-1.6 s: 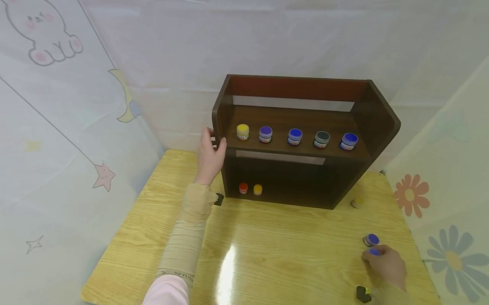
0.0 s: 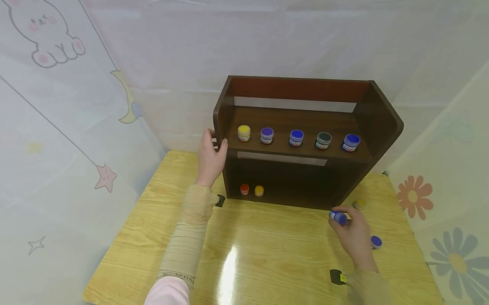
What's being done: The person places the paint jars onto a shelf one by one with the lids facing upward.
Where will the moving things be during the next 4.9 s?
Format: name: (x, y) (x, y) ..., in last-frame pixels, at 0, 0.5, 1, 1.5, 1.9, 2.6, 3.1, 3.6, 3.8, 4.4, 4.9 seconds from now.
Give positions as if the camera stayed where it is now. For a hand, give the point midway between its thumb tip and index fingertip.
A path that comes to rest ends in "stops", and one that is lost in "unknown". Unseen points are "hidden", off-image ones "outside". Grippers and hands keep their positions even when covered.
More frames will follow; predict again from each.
blue paint jar: (338, 218) (319, 202) (312, 188) (304, 179) (299, 176) (290, 177) (286, 180) (279, 182) (278, 185) (278, 190) (277, 192)
right hand: (338, 217) (322, 201) (316, 189) (308, 179) (302, 174) (293, 177) (288, 179) (283, 183) (282, 186) (281, 189) (281, 192)

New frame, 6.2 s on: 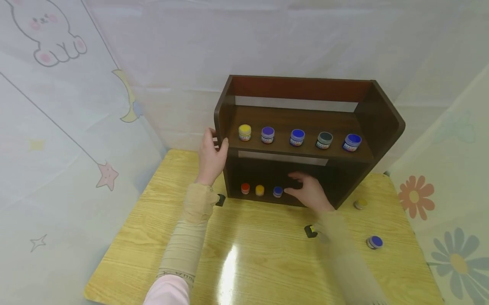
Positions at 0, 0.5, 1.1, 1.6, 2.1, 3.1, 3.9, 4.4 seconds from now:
dark blue paint jar: (374, 242) (374, 242) (374, 242) (374, 242) (374, 242) (374, 242) (373, 241) (360, 238)
right hand: (293, 183) (307, 179) (345, 178) (397, 183) (398, 207) (381, 229) (371, 238) (359, 241)

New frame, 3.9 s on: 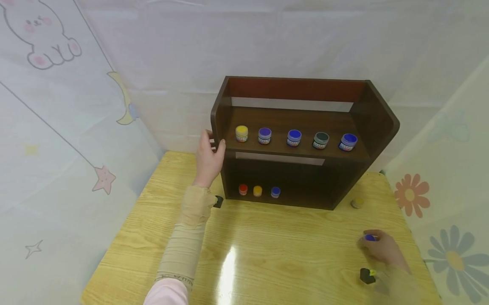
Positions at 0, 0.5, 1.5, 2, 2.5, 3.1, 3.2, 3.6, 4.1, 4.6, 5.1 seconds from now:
dark blue paint jar: (370, 240) (358, 237) (350, 225) (346, 220) (341, 213) (332, 201) (328, 199) (319, 189) (309, 183) (305, 181) (300, 183)
right hand: (368, 237) (357, 240) (350, 223) (346, 219) (342, 211) (333, 200) (329, 199) (323, 190) (312, 183) (305, 182) (302, 183)

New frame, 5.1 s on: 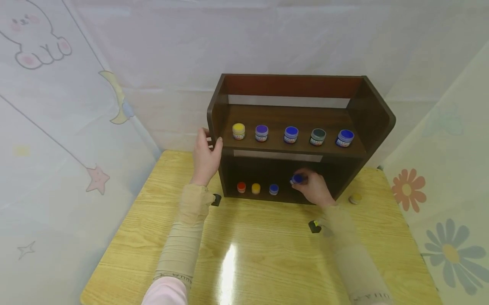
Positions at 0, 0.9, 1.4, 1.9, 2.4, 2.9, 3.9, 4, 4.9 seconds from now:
dark blue paint jar: (297, 180) (292, 187) stops
right hand: (299, 180) (297, 188) (296, 191) (296, 192) (297, 190) (300, 184) (322, 168) (325, 167) (404, 153)

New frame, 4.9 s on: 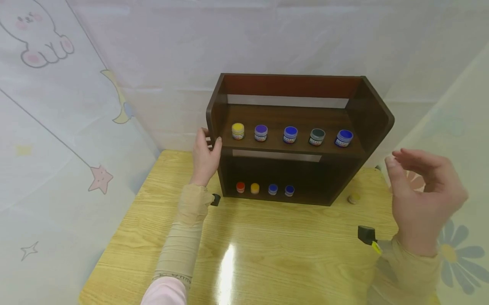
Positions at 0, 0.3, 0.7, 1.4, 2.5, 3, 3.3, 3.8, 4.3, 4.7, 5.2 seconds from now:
ochre yellow paint jar: (353, 198) (353, 198) (353, 198) (353, 198) (353, 198) (357, 197) (360, 196) (364, 194) (371, 177) (378, 157) (395, 140)
right hand: (404, 154) (422, 146) (405, 150) unknown

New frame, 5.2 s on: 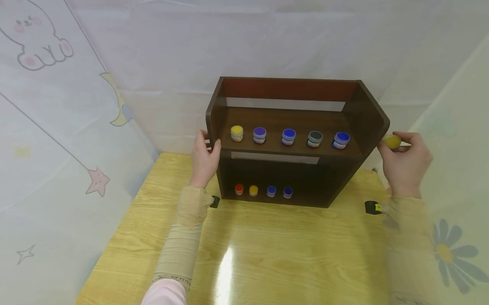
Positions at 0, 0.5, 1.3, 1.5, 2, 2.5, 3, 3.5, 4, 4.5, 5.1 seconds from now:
ochre yellow paint jar: (391, 142) (405, 133) (392, 144) (378, 149) (348, 167) (332, 183) (323, 187) (315, 186) (312, 189) (309, 195) (307, 195)
right hand: (395, 137) (407, 127) (395, 141) (383, 149) (351, 165) (336, 184) (327, 186) (320, 185) (316, 189) (313, 194) (310, 195)

